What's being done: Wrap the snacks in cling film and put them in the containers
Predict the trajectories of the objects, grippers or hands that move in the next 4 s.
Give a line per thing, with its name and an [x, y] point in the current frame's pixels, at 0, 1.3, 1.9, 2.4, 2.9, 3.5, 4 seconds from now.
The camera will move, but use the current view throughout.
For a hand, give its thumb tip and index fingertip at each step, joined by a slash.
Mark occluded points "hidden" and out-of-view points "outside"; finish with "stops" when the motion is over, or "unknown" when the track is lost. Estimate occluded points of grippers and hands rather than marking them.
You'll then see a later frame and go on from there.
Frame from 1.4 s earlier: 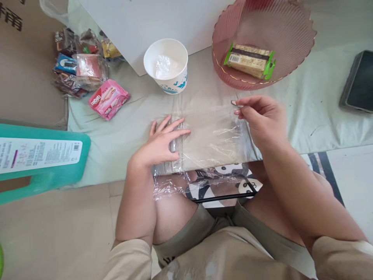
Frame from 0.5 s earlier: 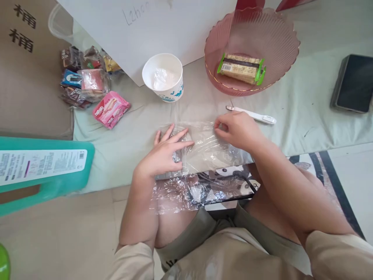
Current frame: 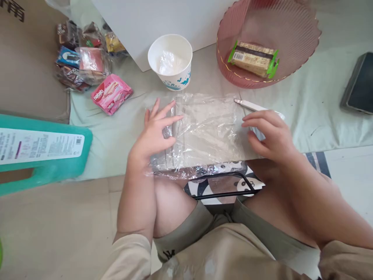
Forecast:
clear cling film sheet: [201, 136] [213, 118] [198, 124] [194, 122] [189, 125] [187, 130] [187, 127]
left hand: [171, 137]/[185, 118] [170, 125]/[170, 130] [143, 112]/[149, 115] [147, 109]/[149, 117] [137, 116]/[142, 121] [142, 114]/[145, 122] [146, 121]/[143, 110]
right hand: [249, 135]/[240, 130] [256, 167]/[245, 141] [242, 126]/[236, 131] [231, 130]/[228, 136] [225, 132]/[222, 133] [232, 132]/[227, 134] [236, 135]/[221, 128]

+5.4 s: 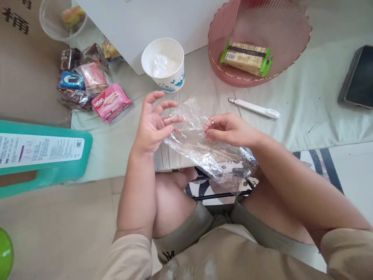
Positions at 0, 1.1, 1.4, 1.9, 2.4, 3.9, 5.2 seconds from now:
clear cling film sheet: [207, 146] [208, 112] [210, 113] [210, 116] [205, 124] [204, 121] [204, 127]
left hand: [178, 128]/[164, 97] [190, 119]/[194, 114] [191, 119]/[193, 122] [184, 125]/[194, 122] [180, 103]/[182, 116] [201, 116]/[189, 120] [186, 116]/[188, 123]
right hand: [204, 136]/[206, 136] [215, 125]/[214, 123] [218, 119]/[221, 126] [224, 124]/[221, 116] [228, 122]/[223, 127] [208, 124]/[215, 123] [222, 111]/[229, 121]

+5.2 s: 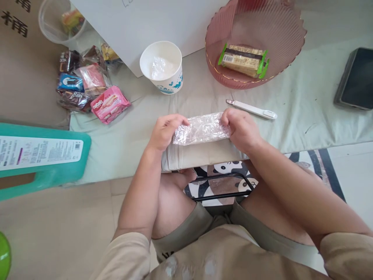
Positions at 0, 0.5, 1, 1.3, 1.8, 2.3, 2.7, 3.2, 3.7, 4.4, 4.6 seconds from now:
clear cling film sheet: [202, 129] [204, 138] [205, 131] [201, 128] [205, 132] [195, 122] [157, 71] [159, 69] [162, 67] stops
white utility knife: [252, 109] [252, 109] [252, 109] [252, 109] [252, 109] [252, 109] [252, 109] hidden hidden [244, 108] [233, 112]
pink wafer snack pack: [110, 104] [110, 104] [110, 104] [110, 104] [110, 104] [110, 104] [110, 104] [108, 103] [122, 103] [186, 114] [190, 108]
left hand: [184, 118]/[186, 125] [193, 135]/[190, 114] [207, 136]/[209, 117] [203, 130]/[204, 119] [204, 120]/[198, 121] [192, 125]/[184, 107] [158, 105]/[155, 107] [118, 104]/[111, 101] [130, 111]/[118, 106] [174, 98]/[196, 107] [191, 104]/[194, 103]
right hand: [219, 113]/[227, 122] [212, 128]/[210, 120] [205, 136]/[203, 135] [205, 132]/[208, 121] [206, 120]/[212, 123] [192, 126]/[205, 124] [159, 67]/[160, 63] [151, 67]/[164, 66] [186, 117]/[190, 122] [242, 115]/[239, 112] [228, 121]/[227, 122]

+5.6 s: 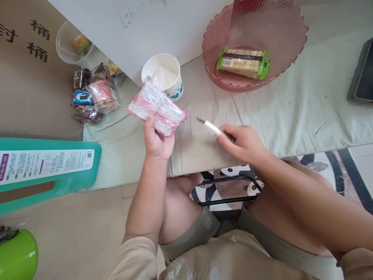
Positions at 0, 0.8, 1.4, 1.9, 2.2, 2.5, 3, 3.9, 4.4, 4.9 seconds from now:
white utility knife: [218, 131] [257, 107] stops
pink wafer snack pack: [157, 108] [209, 130] [213, 129] [207, 139] stops
clear cling film sheet: [159, 108] [210, 129] [236, 129] [234, 130] [217, 127] [211, 128] [226, 135] [204, 130] [217, 149] [215, 155]
left hand: [151, 108]/[165, 103] [201, 136]/[200, 125] [202, 134]/[200, 133] [187, 122]/[186, 126] [173, 119]/[166, 116] [180, 119]/[177, 122] [169, 114]/[172, 120] [173, 109]/[173, 112] [174, 104]/[168, 107] unknown
right hand: [216, 136]/[217, 142] [225, 130]/[218, 112] [255, 124]/[247, 131] [253, 125]/[246, 131] [261, 116]/[251, 118] [243, 127]/[237, 122] [262, 97]/[260, 97] [232, 144]/[231, 148] [240, 184]/[232, 191] [206, 175]/[194, 172]

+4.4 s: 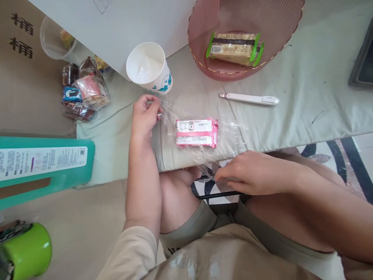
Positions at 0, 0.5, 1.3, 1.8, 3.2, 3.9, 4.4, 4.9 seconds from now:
pink wafer snack pack: [196, 132] [196, 132] [196, 133] [212, 120] [231, 53] stops
clear cling film sheet: [207, 144] [204, 149] [199, 159] [202, 150] [205, 134] [221, 120] [216, 118] [213, 121]
right hand: [230, 178]/[222, 185] [195, 170]/[184, 168] [200, 145]/[191, 125] [218, 134]/[210, 109] [243, 155]/[238, 160] [278, 108]/[286, 106] [266, 106]/[271, 93] [257, 97]/[259, 108]

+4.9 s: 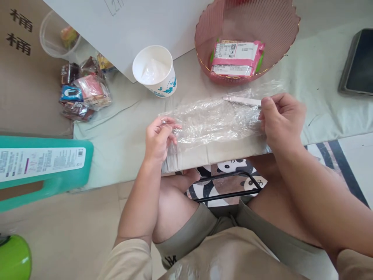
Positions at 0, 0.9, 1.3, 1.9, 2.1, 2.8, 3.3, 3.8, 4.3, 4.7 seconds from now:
clear cling film sheet: [219, 121] [217, 121] [216, 121] [203, 138] [206, 153] [205, 126] [204, 125] [199, 125] [204, 129] [202, 123]
left hand: [174, 123]/[173, 124] [174, 120]/[175, 119] [174, 120]/[170, 113] [182, 131]/[176, 123] [184, 133]/[180, 125] [172, 108]/[166, 106] [186, 114]/[174, 105] [176, 104]/[184, 114] [194, 110]/[189, 120] [169, 102]/[174, 110]
right hand: [259, 100]/[262, 110] [260, 101]/[261, 96] [258, 105]/[264, 88] [216, 139]/[206, 111] [207, 140]/[196, 122] [225, 119]/[227, 124] [214, 116]/[217, 119] [214, 119]/[215, 122] [215, 107]/[221, 115] [211, 116]/[214, 109]

